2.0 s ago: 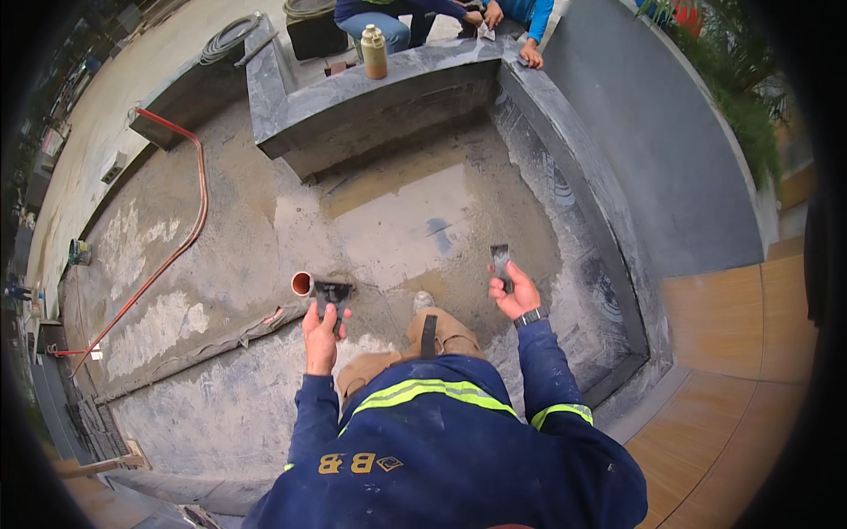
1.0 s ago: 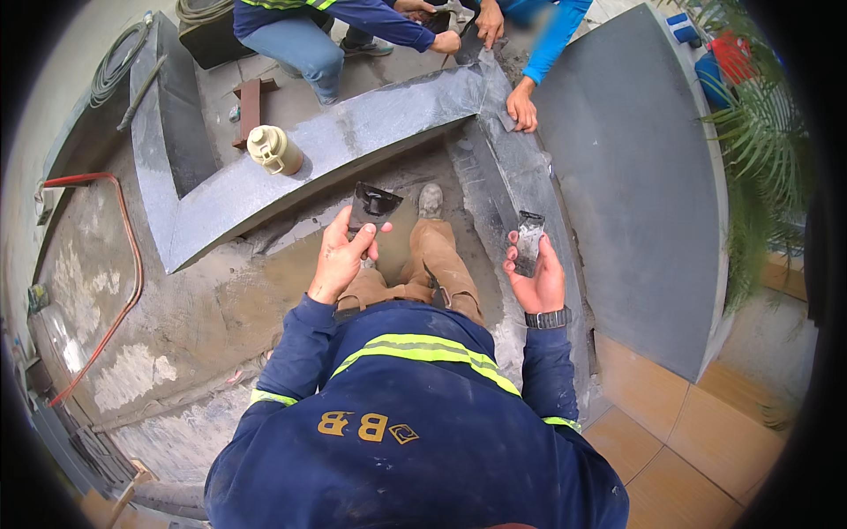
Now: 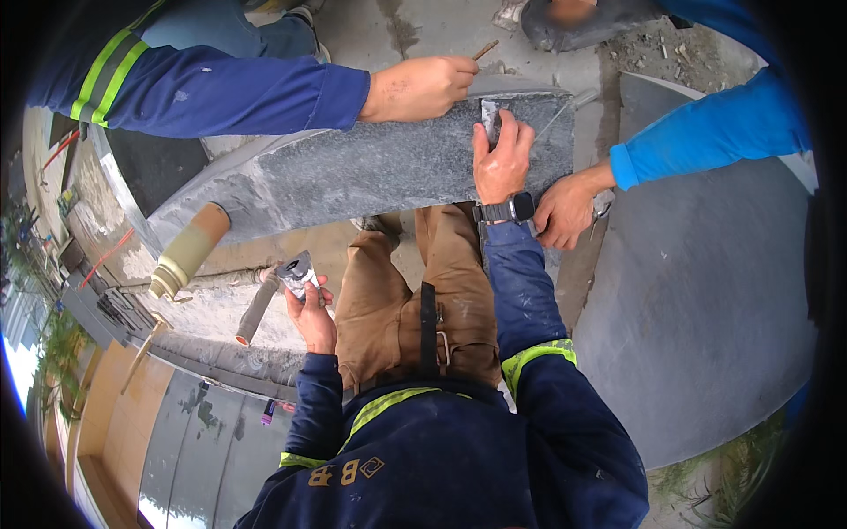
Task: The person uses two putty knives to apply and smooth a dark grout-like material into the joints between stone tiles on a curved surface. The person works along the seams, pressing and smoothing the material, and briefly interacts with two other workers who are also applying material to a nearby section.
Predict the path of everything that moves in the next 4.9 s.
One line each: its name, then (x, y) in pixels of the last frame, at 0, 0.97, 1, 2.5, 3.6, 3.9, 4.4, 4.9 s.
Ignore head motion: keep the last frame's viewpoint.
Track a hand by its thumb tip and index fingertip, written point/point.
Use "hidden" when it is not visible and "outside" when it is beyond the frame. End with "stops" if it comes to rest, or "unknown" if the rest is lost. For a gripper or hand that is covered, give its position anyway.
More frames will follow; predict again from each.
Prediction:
wide putty knife: (299, 274) (316, 284) (316, 284) (367, 141) (358, 156) (341, 144) (353, 145) (355, 146)
narrow putty knife: (499, 162) (496, 125) (496, 126) (517, 131) (513, 138) (528, 139) (545, 133) (541, 133)
left hand: (306, 281)/(303, 273) (323, 289)/(322, 284) (324, 290)/(322, 284) (370, 153)/(372, 160) (362, 164)/(362, 174) (342, 151)/(344, 159) (343, 147)/(346, 148) (344, 150)/(346, 148)

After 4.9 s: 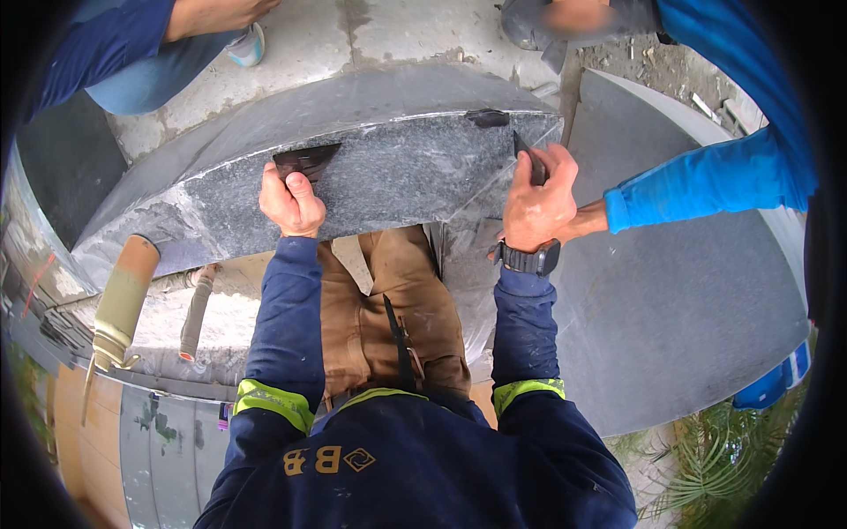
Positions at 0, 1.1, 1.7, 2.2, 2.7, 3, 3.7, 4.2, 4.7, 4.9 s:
wide putty knife: (304, 163) (304, 159) (433, 246) (422, 397) (264, 436) (208, 400) (188, 402) (186, 401) stops
narrow putty knife: (527, 156) (456, 184) (529, 255) (491, 451) (447, 431) (430, 426) (451, 429) (454, 431) (452, 436) (451, 444)
left hand: (292, 171)/(291, 163) (295, 167)/(293, 165) (408, 225)/(423, 245) (400, 396)/(418, 390) (243, 439)/(265, 431) (192, 398)/(215, 403) (172, 400)/(197, 409) (171, 398)/(197, 408) stops
right hand: (523, 157)/(548, 145) (455, 173)/(458, 149) (519, 264)/(524, 239) (479, 445)/(494, 456) (448, 432)/(464, 432) (432, 429)/(446, 426) (450, 431)/(464, 428) (454, 434)/(470, 431) (455, 436)/(469, 440) (451, 445)/(465, 446)

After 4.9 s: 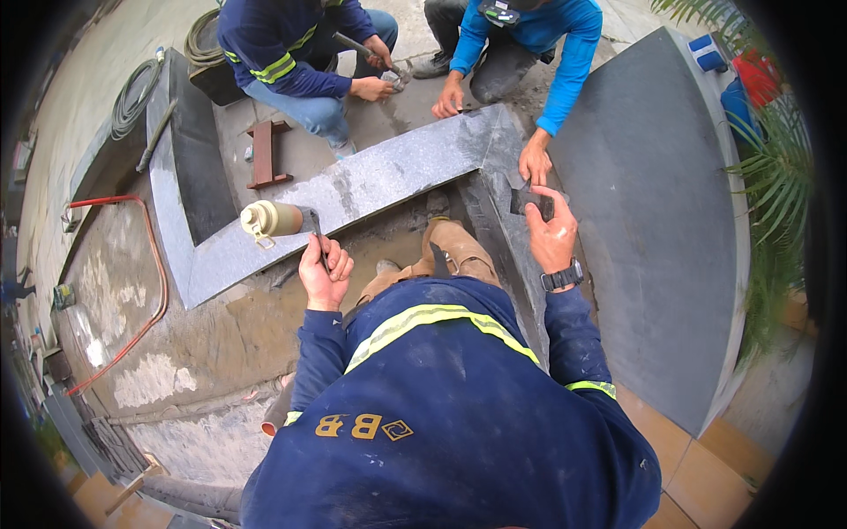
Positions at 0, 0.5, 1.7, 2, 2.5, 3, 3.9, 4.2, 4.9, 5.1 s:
wide putty knife: (318, 233) (322, 257) (373, 395) (407, 468) (417, 522) outside outside outside outside outside
narrow putty knife: (531, 204) (540, 204) (433, 256) (379, 365) (346, 487) outside outside outside outside outside
left hand: (307, 234)/(324, 250) (311, 262)/(330, 275) (369, 403)/(390, 399) (411, 476)/(414, 465) (419, 520)/(414, 520) outside outside outside outside outside
right hand: (532, 207)/(536, 192) (543, 208)/(546, 191) (444, 252)/(433, 242) (382, 365)/(365, 363) (336, 486)/(346, 484) outside outside outside outside outside

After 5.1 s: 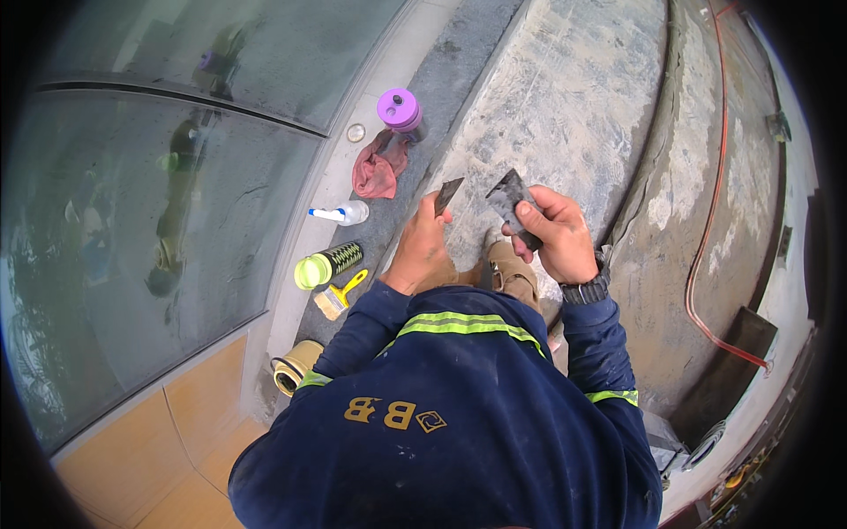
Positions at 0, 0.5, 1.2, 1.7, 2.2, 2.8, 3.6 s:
wide putty knife: (447, 194) (408, 212) (414, 192) stops
narrow putty knife: (513, 205) (486, 193) (452, 144) (451, 138) (451, 137) (454, 137) (463, 140)
left hand: (438, 221)/(438, 195) (408, 215)/(404, 216) (411, 184)/(401, 192) stops
right hand: (521, 204)/(508, 204) (487, 187)/(486, 183) (449, 142)/(454, 139) (449, 137)/(453, 132) (448, 136)/(452, 132) (451, 136)/(455, 132) (465, 136)/(468, 135)

